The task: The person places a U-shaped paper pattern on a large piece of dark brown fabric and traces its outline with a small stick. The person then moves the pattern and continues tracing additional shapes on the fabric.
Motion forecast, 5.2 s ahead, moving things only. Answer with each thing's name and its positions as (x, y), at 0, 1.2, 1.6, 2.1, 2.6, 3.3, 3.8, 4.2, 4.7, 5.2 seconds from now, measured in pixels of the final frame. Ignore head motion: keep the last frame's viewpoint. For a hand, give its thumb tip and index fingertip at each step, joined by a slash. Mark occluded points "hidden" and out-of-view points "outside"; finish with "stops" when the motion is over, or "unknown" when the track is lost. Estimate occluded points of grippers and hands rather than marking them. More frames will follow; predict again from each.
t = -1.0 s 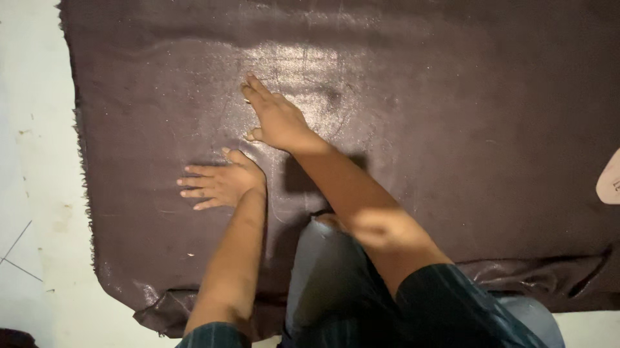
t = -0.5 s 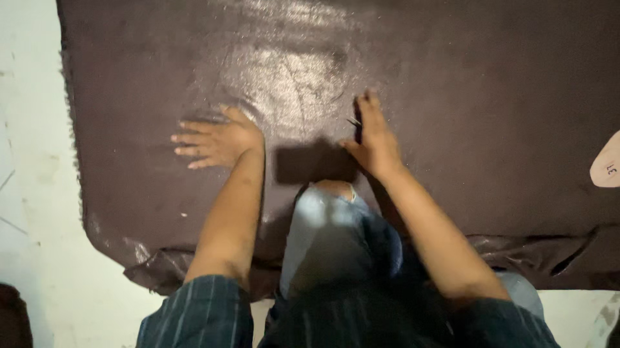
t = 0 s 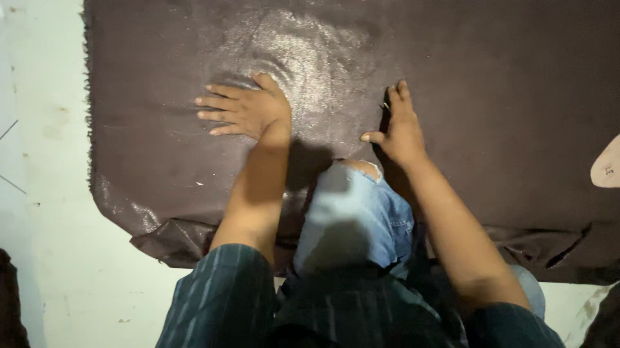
U-shaped pink paper pattern: (607, 164) (607, 164) (607, 164) (607, 164) (607, 164) outside (561, 176) (450, 169) (413, 169) (458, 123)
small tracing stick: (385, 105) (377, 102) (376, 100) hidden hidden (611, 146) (596, 163) (471, 174) (433, 177) (477, 157)
left hand: (254, 72)/(206, 87) (255, 73)/(205, 89) (255, 72)/(201, 88) (249, 70)/(198, 90) (243, 70)/(193, 89) (239, 72)/(190, 93) (240, 73)/(191, 93) (260, 93)/(204, 70) (117, 248)/(88, 259) (122, 245)/(96, 261)
right hand: (363, 140)/(393, 87) (364, 140)/(385, 84) (363, 139)/(383, 86) (364, 137)/(384, 84) (371, 138)/(389, 85) (586, 135)/outside (565, 162)/(591, 166) (455, 177)/(467, 175) (419, 189)/(432, 173) (445, 168)/(469, 166)

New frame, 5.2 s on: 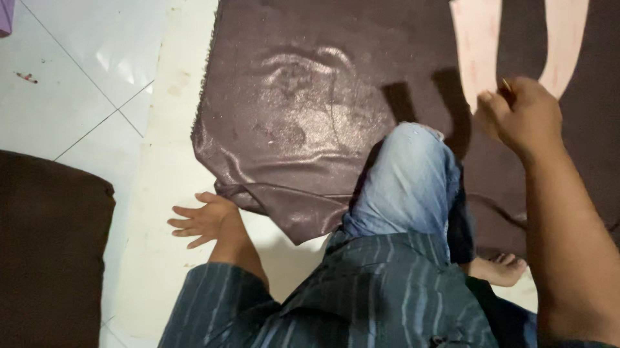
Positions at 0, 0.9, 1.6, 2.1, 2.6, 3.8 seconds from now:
U-shaped pink paper pattern: (487, 77) (398, 143) stops
large dark brown fabric: (407, 68) (407, 68) (397, 80) (403, 71) (414, 84) (429, 122)
small tracing stick: (507, 86) (415, 171) (451, 237) (543, 218) (533, 302) (445, 256)
right hand: (482, 97)/(501, 99) (404, 175)/(417, 168) (439, 237)/(455, 232) (538, 206)/(558, 226) (525, 292)/(530, 294) (429, 266)/(434, 256)

